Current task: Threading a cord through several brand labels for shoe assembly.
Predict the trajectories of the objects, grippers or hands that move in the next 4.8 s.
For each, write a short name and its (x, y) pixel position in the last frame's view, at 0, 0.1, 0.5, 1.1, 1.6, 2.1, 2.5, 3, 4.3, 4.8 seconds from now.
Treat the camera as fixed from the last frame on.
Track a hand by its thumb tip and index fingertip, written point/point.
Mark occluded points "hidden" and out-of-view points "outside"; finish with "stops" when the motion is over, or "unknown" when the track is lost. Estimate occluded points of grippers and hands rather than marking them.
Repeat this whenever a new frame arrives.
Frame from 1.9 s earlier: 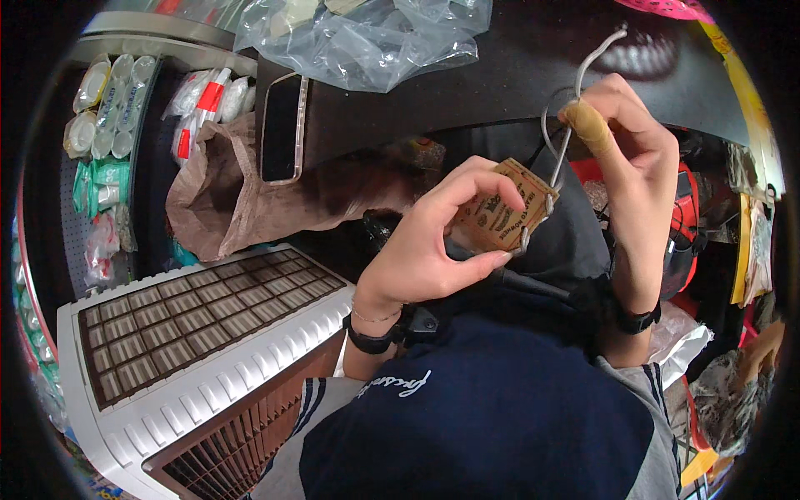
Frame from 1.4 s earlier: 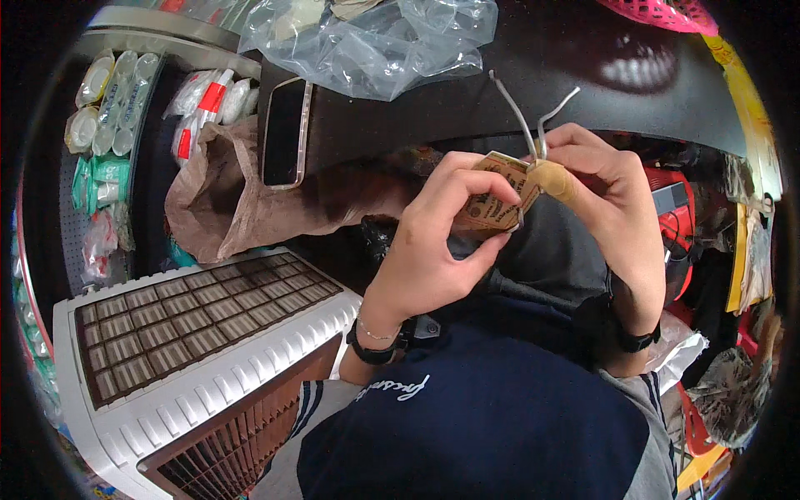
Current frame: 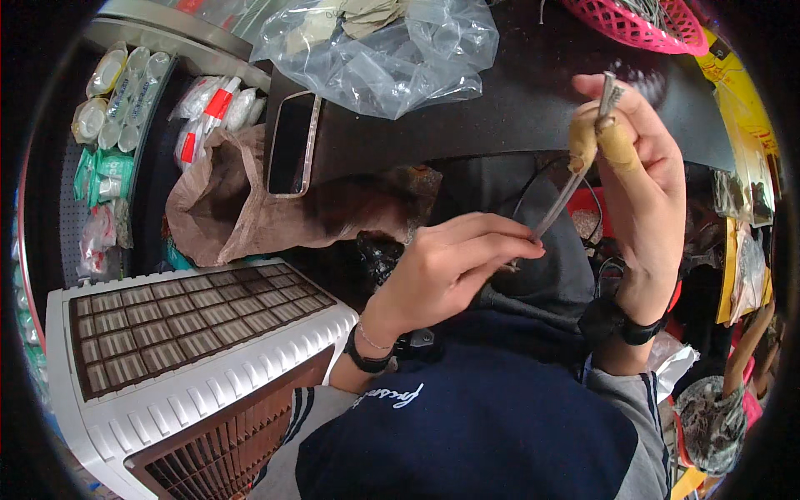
laced pair of brown and beige labels: (506, 265) (495, 263) (510, 269) (509, 261) (529, 277) (530, 282) (539, 285) (537, 286) (514, 291) (493, 273)
grey cord: (569, 190) (571, 190) (522, 222) (506, 213) (505, 215) (503, 221) (508, 226) (516, 227) (461, 216) (444, 216)
left hand: (505, 259)/(529, 243) (499, 255)/(527, 242) (484, 229)/(497, 214) (491, 220)/(492, 206) (486, 219)/(496, 203) (485, 223)/(492, 207) (495, 222)/(489, 203) (498, 220)/(491, 203) (410, 160)/(404, 110) (379, 153)/(352, 115)
right hand: (605, 129)/(568, 89) (615, 141)/(589, 107) (554, 223)/(549, 205) (525, 229)/(541, 199) (526, 217)/(548, 185) (513, 219)/(510, 183) (519, 210)/(502, 193) (522, 217)/(508, 199) (484, 254)/(474, 213) (475, 250)/(473, 241)

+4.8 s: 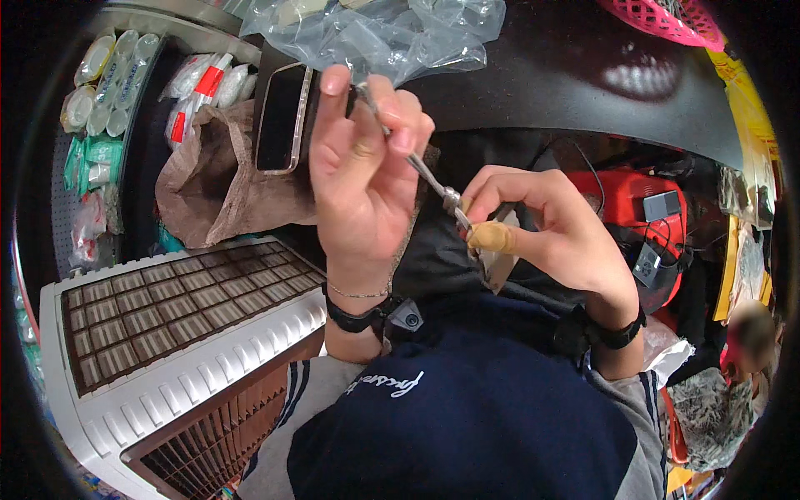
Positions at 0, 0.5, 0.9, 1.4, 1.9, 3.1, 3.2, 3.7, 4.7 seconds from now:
laced pair of brown and beige labels: (498, 259) (596, 252) (765, 196) hidden hidden hidden hidden hidden hidden
grey cord: (446, 195) (586, 220) hidden hidden hidden hidden hidden hidden hidden
brown printed brand label: hidden hidden (681, 29) (681, 29) (683, 43) hidden hidden (557, 22) (622, 36)
left hand: (374, 121)/(344, 80) (553, 198)/(517, 148) (400, 48)/(391, 42) (348, 44)/(348, 35) (381, 34)/(381, 25) outside outside outside outside
right hand: (479, 233)/(476, 223) (588, 251)/(583, 232) unknown

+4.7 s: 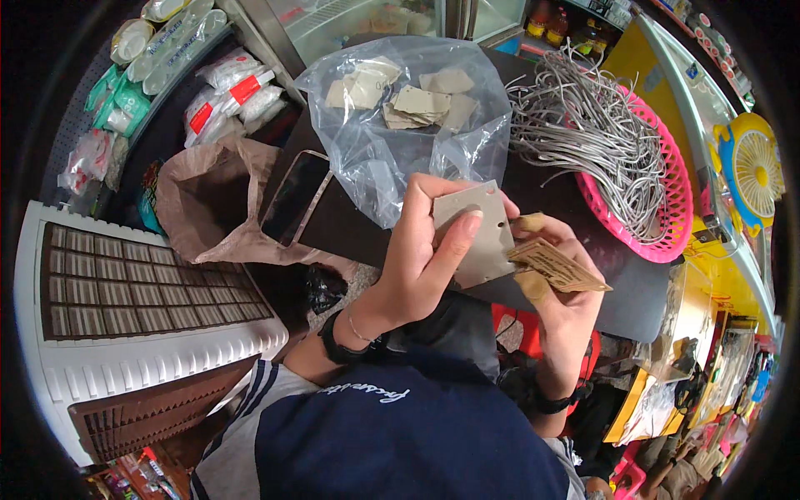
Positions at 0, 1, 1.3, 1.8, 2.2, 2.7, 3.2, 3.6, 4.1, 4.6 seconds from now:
brown printed brand label: (559, 266) (561, 265) (576, 268) (580, 272) (582, 271) (581, 272) (586, 278) (586, 273) (586, 276) (583, 281)
beige scalloped label with holes: (478, 234) (507, 254) (517, 265) (517, 266) (514, 267) (518, 267) (522, 266) (521, 268) (526, 267) (536, 265)
left hand: (474, 217)/(472, 196) (494, 251)/(492, 230) (505, 271)/(513, 243) (509, 268)/(517, 249) (508, 265)/(516, 254) (511, 264)/(517, 256) (513, 262)/(520, 249) (515, 265)/(522, 252) (519, 267)/(525, 256) (523, 268)/(528, 256)
right hand: (523, 267)/(538, 263) (530, 280)/(555, 258) (552, 280)/(571, 262) (560, 280)/(581, 261) (560, 276)/(580, 257) (555, 279)/(571, 260) (565, 285)/(580, 265) (565, 278)/(580, 261) (563, 280)/(578, 263) (559, 287)/(576, 269)

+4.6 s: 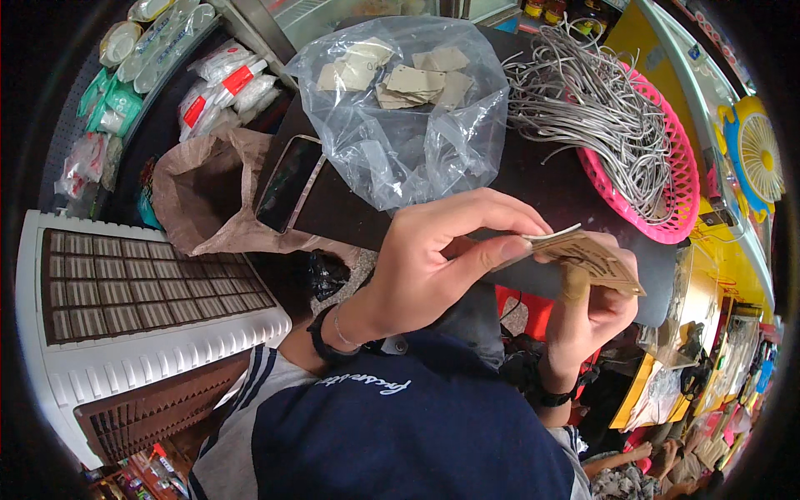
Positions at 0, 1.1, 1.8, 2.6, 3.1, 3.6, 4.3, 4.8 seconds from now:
brown printed brand label: (589, 261) (589, 263) (599, 288) (562, 374) (546, 382) (603, 283) (602, 268) (584, 302)
beige scalloped label with holes: (538, 242) (532, 246) (543, 245) (536, 247) (519, 259) (531, 254) (537, 261) (532, 261)
left hand: (524, 245)/(529, 232) (524, 244)/(530, 234) (516, 249)/(530, 231) (504, 314)/(506, 307) (497, 342)/(490, 333) (515, 250)/(497, 185) (513, 250)/(497, 183) (498, 240)/(477, 169)
right hand: (564, 267)/(581, 248) (567, 265)/(587, 247) (584, 294)/(597, 275) (533, 378)/(556, 359) (515, 402)/(549, 372) (578, 293)/(587, 269) (575, 279)/(605, 261) (541, 302)/(579, 293)

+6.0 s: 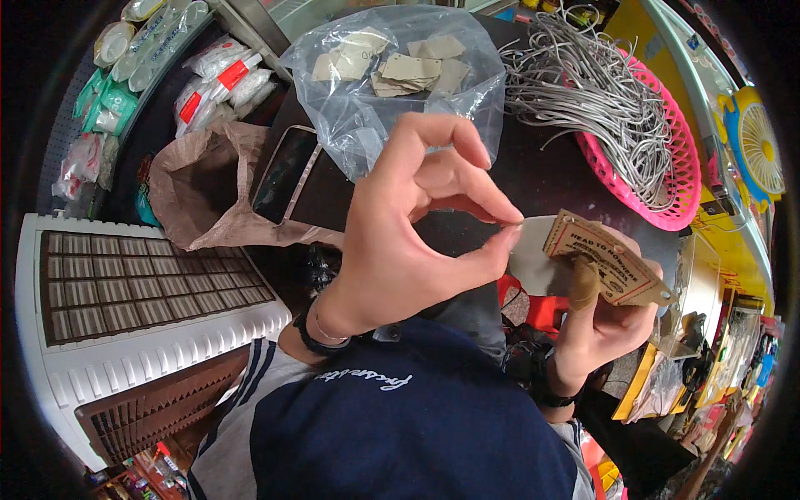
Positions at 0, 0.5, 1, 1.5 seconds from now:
brown printed brand label: (605, 259) (564, 364) (538, 378) (520, 378)
beige scalloped label with holes: (540, 254) (568, 263) (569, 272) (556, 275)
left hand: (503, 240)/(477, 151) (508, 273)/(475, 255) (513, 299)/(438, 298) (483, 321)/(473, 245)
right hand: (573, 269)/(609, 241) (530, 335)/(582, 344) (531, 340)/(567, 358) (520, 354)/(552, 373)

